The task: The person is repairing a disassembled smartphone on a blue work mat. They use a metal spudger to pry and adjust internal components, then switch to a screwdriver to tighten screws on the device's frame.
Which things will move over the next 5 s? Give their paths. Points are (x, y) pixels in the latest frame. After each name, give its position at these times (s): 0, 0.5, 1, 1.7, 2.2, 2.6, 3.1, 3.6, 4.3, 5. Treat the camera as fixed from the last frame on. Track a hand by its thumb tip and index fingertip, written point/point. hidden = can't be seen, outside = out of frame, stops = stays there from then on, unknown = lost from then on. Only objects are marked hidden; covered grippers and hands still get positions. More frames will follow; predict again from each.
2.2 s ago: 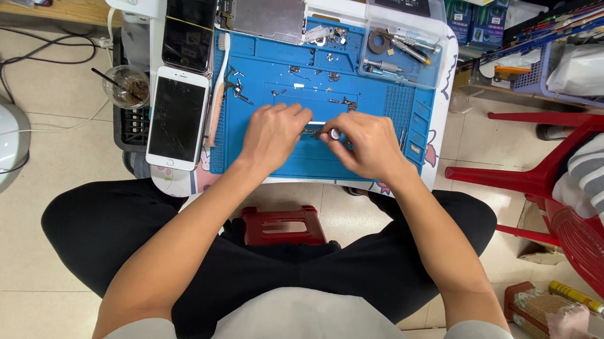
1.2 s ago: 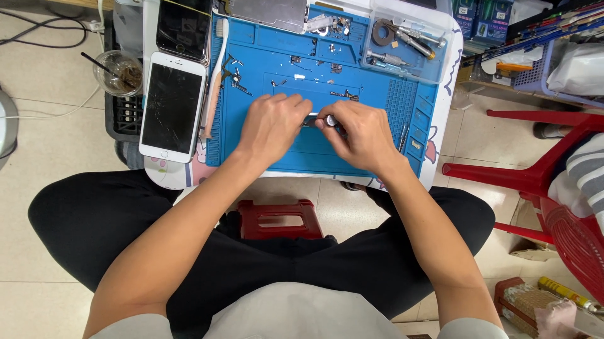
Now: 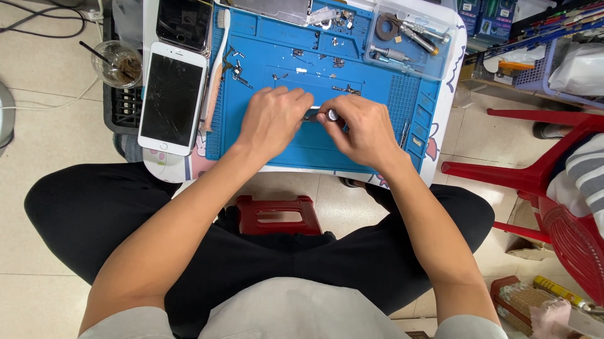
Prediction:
gray precision screwdriver: (331, 115) (331, 115) (330, 114) (315, 109) hidden hidden hidden hidden hidden (383, 122)
left hand: (292, 118)/(306, 107) (292, 117)/(305, 108) (292, 117)/(305, 107) (293, 108)/(300, 110) (293, 112)/(298, 108) (295, 115)/(298, 93) (296, 115)/(297, 94) (299, 115)/(297, 94) (296, 115)/(298, 97) (295, 112)/(303, 100)
right hand: (326, 113)/(322, 116) (326, 112)/(323, 116) (325, 113)/(322, 115) (312, 106)/(312, 105) (314, 105)/(313, 104) (315, 103)/(311, 98) (315, 95)/(313, 96) (310, 100)/(312, 97) (314, 95)/(309, 97) (373, 120)/(360, 125)

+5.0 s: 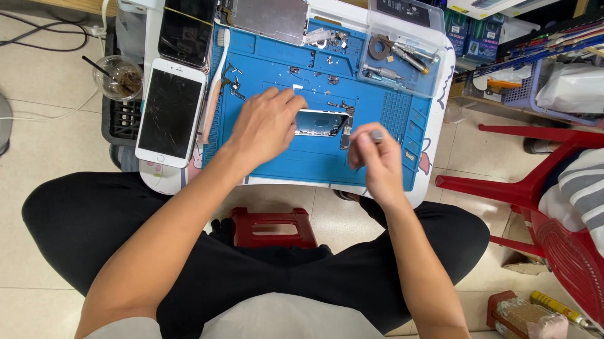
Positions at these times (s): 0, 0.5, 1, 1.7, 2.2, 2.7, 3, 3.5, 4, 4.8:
gray precision screwdriver: (374, 137) (303, 147) (300, 147) (301, 150) (356, 140) (351, 134) (409, 119) (430, 60) (404, 65) (400, 68)
left hand: (289, 126)/(297, 115) (277, 123)/(300, 110) (277, 123)/(299, 112) (278, 126)/(299, 113) (288, 124)/(300, 114) (289, 127)/(299, 107) (291, 127)/(300, 113) (294, 128)/(299, 116) (291, 126)/(297, 119) (292, 139)/(299, 124)
right hand: (364, 134)/(352, 140) (306, 148)/(297, 135) (305, 149)/(298, 134) (305, 152)/(298, 134) (349, 130)/(348, 118) (347, 126)/(344, 109) (410, 117)/(392, 120) (450, 70)/(446, 65) (417, 80)/(414, 79) (390, 162)/(398, 165)

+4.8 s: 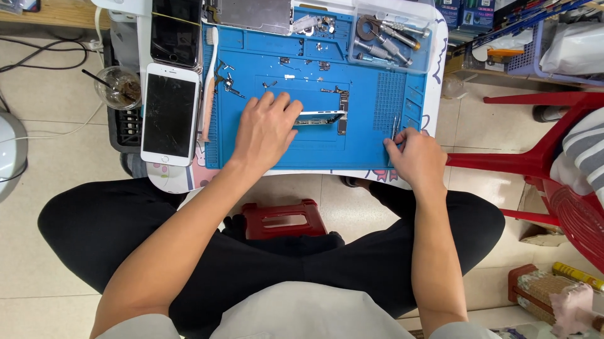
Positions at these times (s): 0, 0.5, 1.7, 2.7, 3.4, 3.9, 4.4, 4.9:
opened smartphone housing: (304, 118) (304, 116) (303, 121) (306, 119) (306, 117) (303, 120) (312, 119) (316, 121)
curved metal tweezers: (394, 135) (395, 119) (332, 59) (291, 39) (290, 38) (350, 82) (382, 109) (365, 111)
left hand: (289, 130)/(294, 115) (286, 122)/(291, 112) (286, 115)/(293, 115) (284, 118)/(291, 113) (282, 119)/(291, 112) (311, 131)/(301, 111) (302, 102)/(307, 98) (310, 106)/(315, 95)
right hand: (389, 143)/(398, 146) (397, 122)/(398, 112) (305, 55)/(311, 49) (275, 41)/(276, 39) (274, 40)/(276, 39) (325, 75)/(327, 78) (356, 104)/(358, 106) (342, 109)/(343, 109)

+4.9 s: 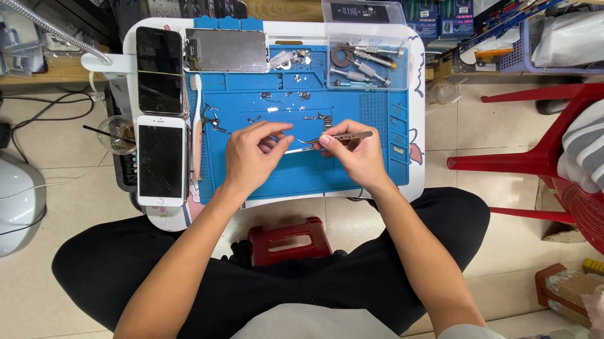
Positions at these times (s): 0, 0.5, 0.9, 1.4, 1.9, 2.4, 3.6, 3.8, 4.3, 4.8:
curved metal tweezers: (340, 137) (336, 137) (335, 137) (332, 148) (328, 147) (325, 148) (317, 174) (310, 170) stops
left hand: (288, 138)/(291, 127) (288, 145)/(294, 140) (287, 146)/(294, 141) (287, 141)/(290, 136) (284, 139)/(288, 134) (283, 139)/(287, 135) (283, 138)/(285, 124) stops
right hand: (318, 138)/(320, 137) (313, 140)/(314, 140) (314, 139)/(314, 140) (312, 143)/(312, 143) (310, 144)/(308, 142) (308, 143)/(304, 144) (302, 176)/(301, 175) (292, 167)/(293, 167) stops

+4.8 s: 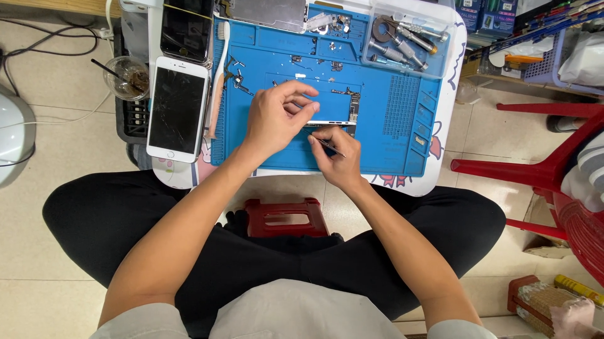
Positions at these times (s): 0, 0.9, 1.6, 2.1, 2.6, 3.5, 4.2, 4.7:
gray precision screwdriver: (407, 51) (407, 51) (407, 51) (407, 51) (407, 51) (407, 50) (415, 50) (364, 110)
curved metal tweezers: (328, 147) (329, 145) (429, 120) (429, 114) (411, 119) (406, 125) stops
left hand: (312, 107)/(315, 95) (312, 104)/(315, 94) (316, 102)/(314, 96) (320, 105)/(304, 102) (304, 99)/(301, 109) (303, 99)/(309, 107) (303, 103)/(307, 107) (296, 103)/(303, 100)
right hand: (312, 136)/(313, 137) (312, 136)/(313, 138) (418, 111)/(416, 104) (425, 123)/(421, 113) (408, 130)/(414, 111) (418, 57)/(419, 55) (432, 53)/(431, 50) (373, 96)/(375, 102)

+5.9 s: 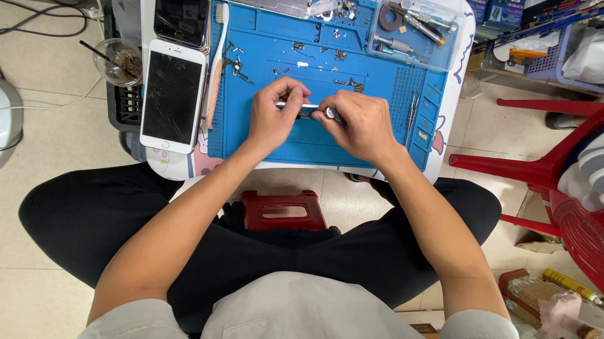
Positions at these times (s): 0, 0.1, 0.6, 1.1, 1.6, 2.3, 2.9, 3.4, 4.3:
opened smartphone housing: (310, 110) (309, 110) (308, 111) (308, 111) (302, 110) (298, 111) (298, 111) (296, 110) (311, 104)
gray precision screwdriver: (327, 113) (327, 113) (327, 112) (326, 112) (308, 104) hidden hidden hidden hidden
left hand: (300, 89)/(310, 95) (300, 89)/(309, 97) (299, 89)/(308, 100) (300, 90)/(309, 100) (292, 85)/(307, 99) (287, 85)/(305, 92) (288, 86)/(304, 97) (289, 84)/(303, 96) (304, 110)/(307, 91)
right hand: (318, 109)/(322, 112) (319, 108)/(322, 111) (318, 108)/(321, 111) (317, 108)/(321, 111) (312, 102)/(304, 99) (309, 104)/(305, 100) (307, 103)/(301, 96) (307, 104)/(307, 98) (324, 90)/(313, 83)

